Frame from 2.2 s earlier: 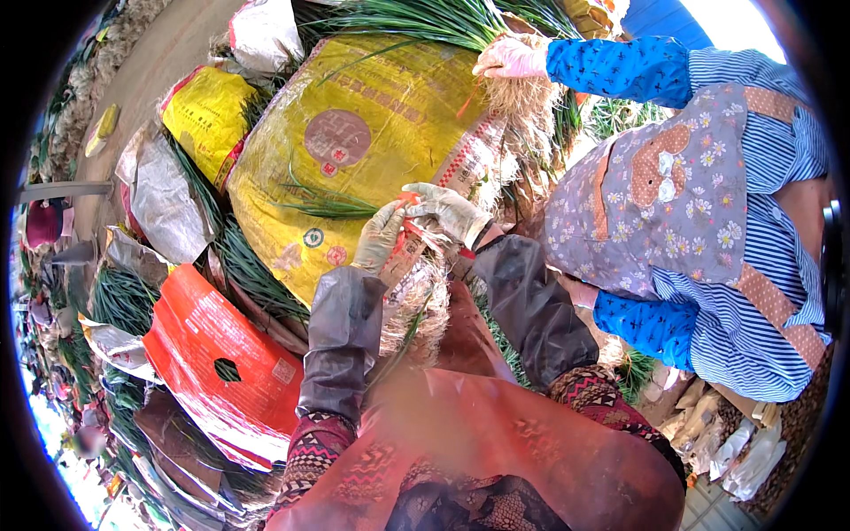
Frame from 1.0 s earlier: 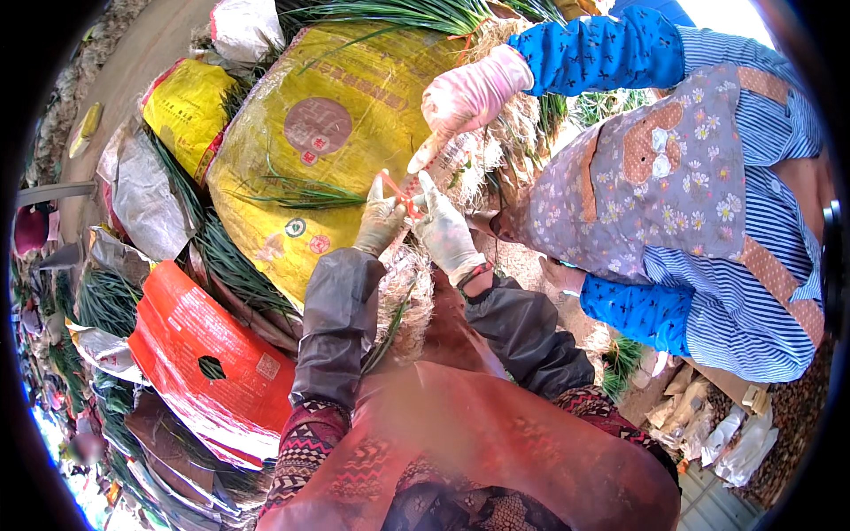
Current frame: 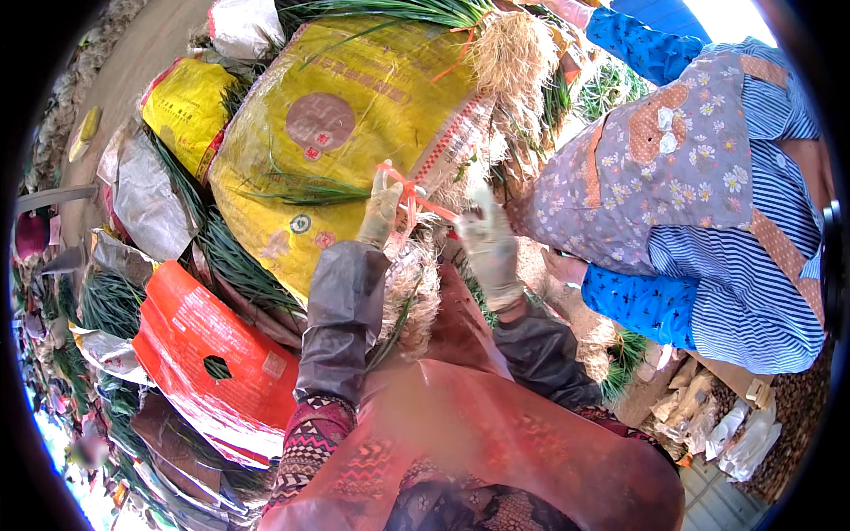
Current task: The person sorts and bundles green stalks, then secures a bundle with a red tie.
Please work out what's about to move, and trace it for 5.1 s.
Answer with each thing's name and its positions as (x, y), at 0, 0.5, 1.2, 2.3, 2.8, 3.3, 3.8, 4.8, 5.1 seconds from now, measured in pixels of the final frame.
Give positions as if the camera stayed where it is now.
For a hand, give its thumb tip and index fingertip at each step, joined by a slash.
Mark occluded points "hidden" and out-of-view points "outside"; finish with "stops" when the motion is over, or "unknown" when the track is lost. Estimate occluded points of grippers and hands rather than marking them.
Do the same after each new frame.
red plastic tie: (410, 194) (409, 196) (402, 199) (389, 207) (402, 194) (395, 199) (392, 194) (411, 174) (411, 178)
left hand: (397, 184)/(388, 161) (392, 182)/(388, 166) (391, 182)/(384, 164) (386, 173)/(386, 161) (386, 176)/(388, 163) (386, 179)/(384, 162) (385, 189)/(386, 173) (410, 184)/(408, 184) (408, 189)/(407, 173)
right hand: (456, 222)/(474, 186) (430, 228)/(433, 227) (440, 223)/(445, 202) (382, 157)/(377, 159) (449, 175)/(438, 168) (410, 188)/(396, 189) (401, 175)/(401, 177) (424, 169)/(422, 161) (420, 171)/(416, 170)

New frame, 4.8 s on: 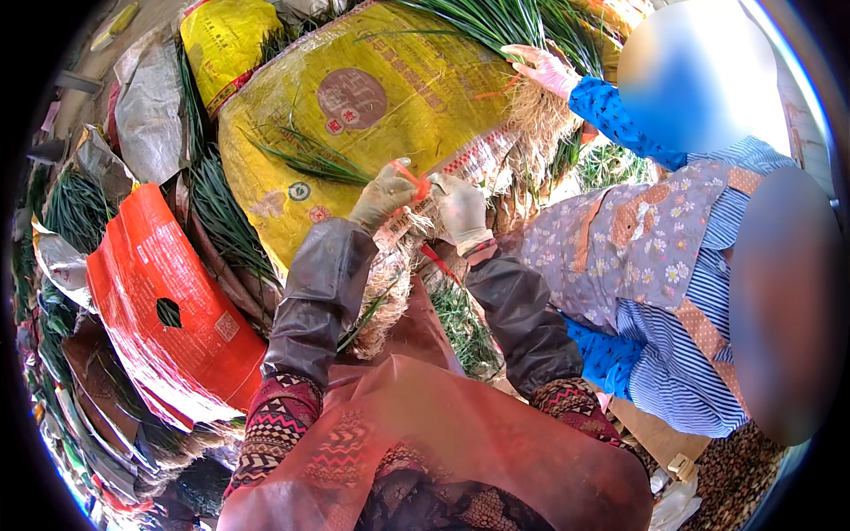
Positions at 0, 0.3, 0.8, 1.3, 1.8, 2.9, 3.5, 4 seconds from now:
red plastic tie: (420, 187) (418, 191) (413, 200) (414, 195) (415, 201) (412, 198) (414, 199) (414, 210)
left hand: (416, 196)/(413, 195) (413, 200)/(415, 184) (410, 208)/(414, 181) stops
right hand: (434, 187)/(434, 178) (429, 187)/(425, 184) (430, 178)/(424, 170) (415, 231)/(405, 205) (523, 207)/(532, 187) (423, 191)/(418, 185) (436, 190)/(422, 170) (431, 190)/(414, 173)

